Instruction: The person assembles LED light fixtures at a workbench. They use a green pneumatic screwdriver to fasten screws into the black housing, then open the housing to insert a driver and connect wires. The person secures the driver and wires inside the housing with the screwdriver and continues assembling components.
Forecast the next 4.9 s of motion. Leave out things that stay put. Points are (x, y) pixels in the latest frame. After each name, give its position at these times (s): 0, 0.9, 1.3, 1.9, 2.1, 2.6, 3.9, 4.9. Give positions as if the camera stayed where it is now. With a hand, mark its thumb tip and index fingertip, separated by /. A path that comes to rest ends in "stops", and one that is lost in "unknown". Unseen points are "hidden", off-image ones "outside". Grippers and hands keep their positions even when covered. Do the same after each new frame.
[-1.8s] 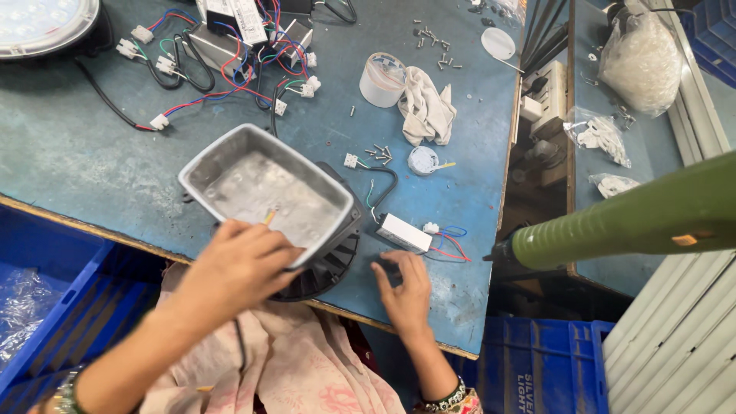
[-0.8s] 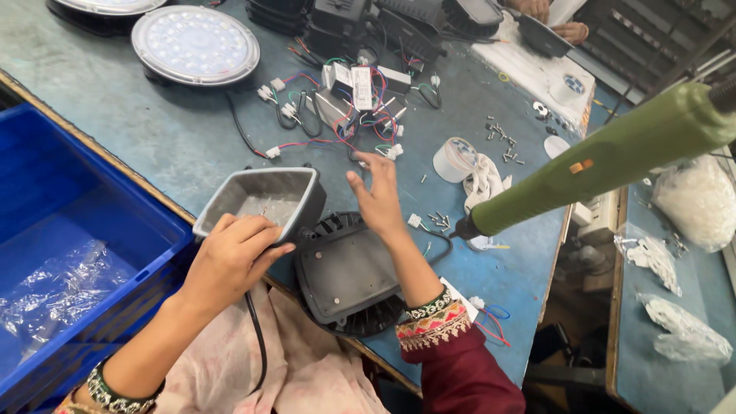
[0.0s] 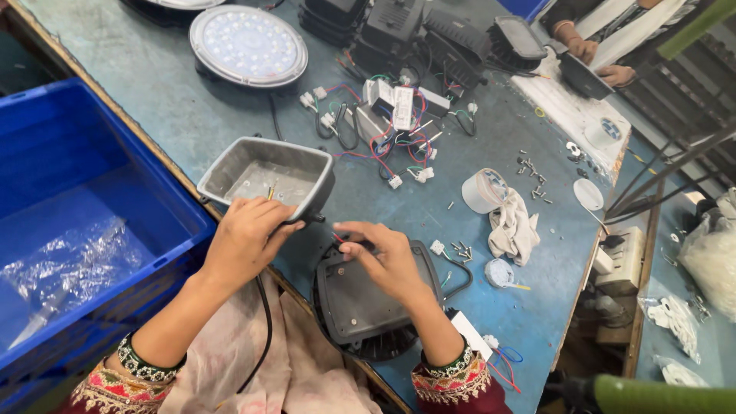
grey rectangular driver housing: (267, 181) (267, 183) (268, 184) (264, 189) (264, 189) (256, 192) (268, 206) (350, 326)
short black lamp cable: (362, 244) (346, 232) (344, 234) (338, 224) (339, 222) (333, 217) (341, 230) (413, 247)
long black power cord: (268, 328) (256, 314) (251, 315) (271, 316) (274, 316) (287, 316) (297, 308) hidden
left hand: (299, 228)/(292, 216) (302, 240)/(300, 224) (302, 242)/(302, 226) (313, 242)/(308, 224) (317, 241)/(312, 210) (322, 234)/(318, 207) (217, 201)/(214, 191) (308, 403)/(293, 318)
right hand: (347, 241)/(343, 230) (342, 238)/(345, 238) (340, 238)/(344, 238) (341, 237)/(347, 222) (354, 232)/(356, 222) (339, 225)/(344, 220) (355, 236)/(354, 226) (426, 264)/(426, 250)

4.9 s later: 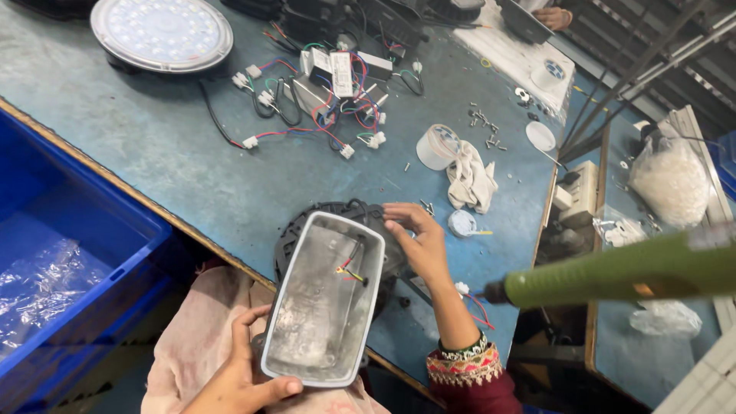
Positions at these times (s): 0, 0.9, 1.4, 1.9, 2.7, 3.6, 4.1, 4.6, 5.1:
grey rectangular driver housing: (323, 299) (350, 257) (332, 259) (275, 212) (233, 173) (229, 167) stops
white LED driver with wires: (421, 287) (421, 287) (437, 288) (433, 293) (369, 250) (370, 232) (357, 255) (351, 241) (350, 261)
short black lamp cable: (359, 206) (333, 180) stops
left hand: (293, 378)/(266, 303) (317, 270)/(295, 250) (287, 287)/(274, 251) (249, 195)/(257, 172) (221, 154)/(237, 129) (321, 275)/(328, 246) (305, 266)/(314, 237) (281, 309)/(251, 237) (289, 225)/(294, 200)
right hand: (389, 226)/(387, 213) (398, 244)/(402, 228) (434, 302)/(448, 280) (430, 306)/(441, 286) (388, 260)/(387, 247) (374, 234)/(379, 217) (373, 265)/(395, 259) (359, 259)/(361, 224) (369, 270)/(347, 246)

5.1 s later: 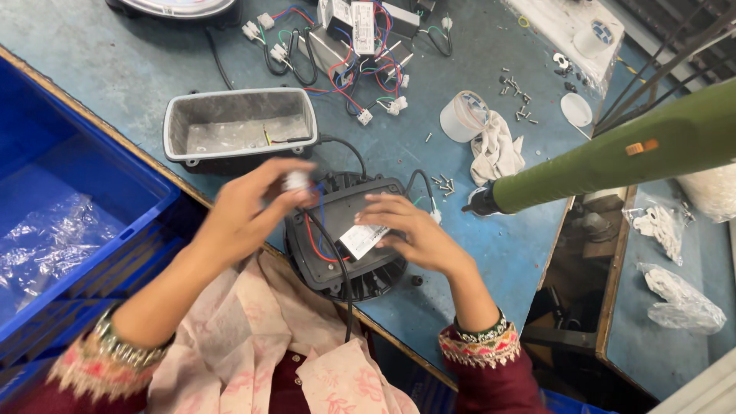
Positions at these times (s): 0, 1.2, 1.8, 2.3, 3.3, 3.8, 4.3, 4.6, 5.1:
white LED driver with wires: (363, 237) (362, 230) (362, 230) (362, 230) (372, 219) (367, 221) (359, 230) stops
long black power cord: (343, 267) (343, 267) (377, 248) (235, 260) (291, 279) stops
left hand: (301, 196)/(306, 168) (253, 243)/(248, 204) (332, 323)/(349, 299) (215, 306)/(236, 290) (215, 317)/(231, 281) (307, 262)/(309, 224) (275, 234)/(270, 208) (273, 228)/(274, 205) (258, 238)/(271, 226)
right hand: (382, 246)/(360, 220) (409, 268)/(417, 253) (382, 295)/(376, 295) (313, 309)/(318, 298) (332, 239)/(322, 228) (335, 249)/(348, 249) (407, 256)/(412, 255) (399, 255)/(405, 255) (432, 222)/(435, 212)

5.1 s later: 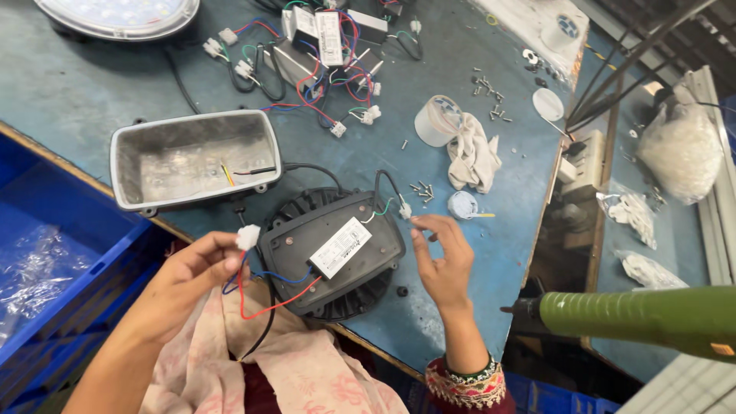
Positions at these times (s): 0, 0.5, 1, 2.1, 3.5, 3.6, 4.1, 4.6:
grey rectangular driver housing: (195, 161) (195, 161) (195, 161) (195, 161) (205, 158) (212, 158) (202, 169) (203, 175)
white LED driver with wires: (340, 247) (342, 248) (361, 237) (389, 194) (345, 248) (344, 250) (329, 250) (328, 248)
left hand: (236, 264)/(250, 249) (330, 325)/(330, 313) (364, 254)/(366, 210) (399, 193)/(384, 163) (212, 207)/(219, 182) (218, 208)/(230, 186) (275, 217)/(281, 184) (309, 215)/(313, 202)
right hand: (413, 233)/(414, 223) (357, 320)/(348, 303) (382, 320)/(366, 303) (460, 262)/(447, 245) (392, 212)/(396, 201) (388, 214)/(393, 202) (380, 205)/(376, 187) (345, 209)/(344, 193)

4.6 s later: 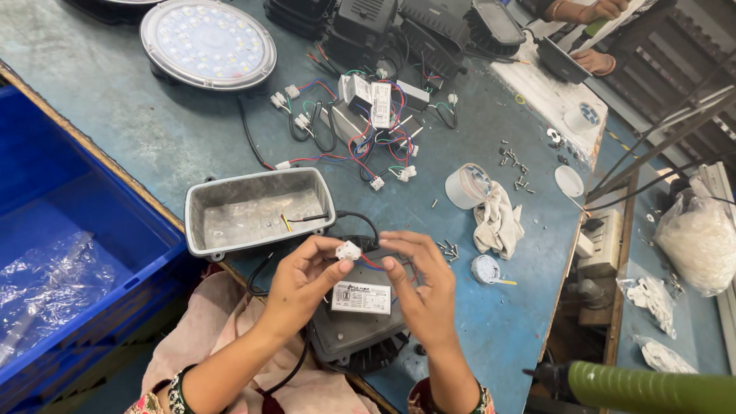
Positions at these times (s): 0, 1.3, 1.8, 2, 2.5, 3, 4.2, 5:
white LED driver with wires: (361, 298) (374, 300) stops
green powered screwdriver: (650, 391) (630, 310) (536, 300) (558, 290) (534, 276) (513, 258) (518, 291) (610, 320)
left hand: (347, 263)/(350, 250) (369, 312)/(366, 290) (376, 313)/(370, 291) (377, 313)/(371, 291) (377, 314)/(371, 291) (379, 315)/(372, 292) (378, 321)/(372, 296) (365, 321)/(371, 285)
right hand: (385, 263)/(385, 248) outside/(710, 263) (562, 353)/(539, 251) (625, 364)/(549, 251) (612, 340)/(518, 241) (595, 317)/(492, 229) (597, 358)/(496, 259) (617, 401)/(662, 346)

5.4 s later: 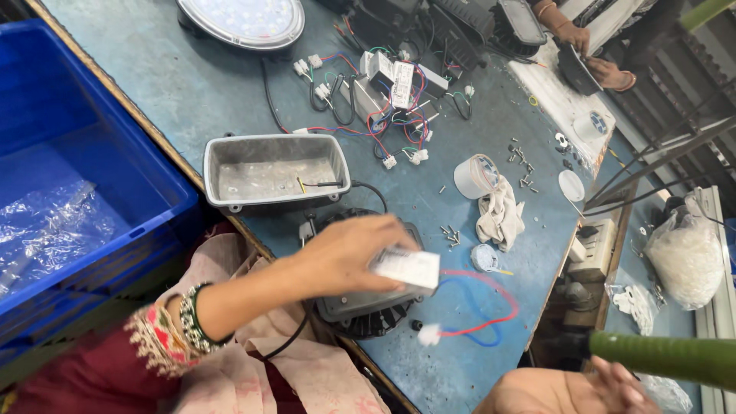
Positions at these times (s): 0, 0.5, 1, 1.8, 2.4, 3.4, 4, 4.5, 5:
grey rectangular driver housing: (276, 170) (276, 170) (274, 166) (362, 263) (369, 265) (377, 261) stops
white LED driver with wires: (406, 268) (376, 81) (250, 96) (364, 242) (377, 250) (347, 258) (361, 267) (347, 280) (347, 280)
left hand: (400, 290)/(414, 252) (379, 112)/(378, 37) (262, 121)/(258, 63) (365, 262)/(374, 218) (365, 270)/(388, 231) (337, 281)/(345, 235) (358, 289)/(364, 242) (385, 290)/(392, 288) (379, 269)/(394, 269)
right hand: outside/(694, 403) (378, 241)/(385, 218) (321, 206)/(316, 189) (414, 287)/(406, 278) (415, 306)/(419, 278) (406, 283)/(408, 260) (402, 283)/(407, 269) (432, 293)/(447, 280) (431, 287)/(434, 274)

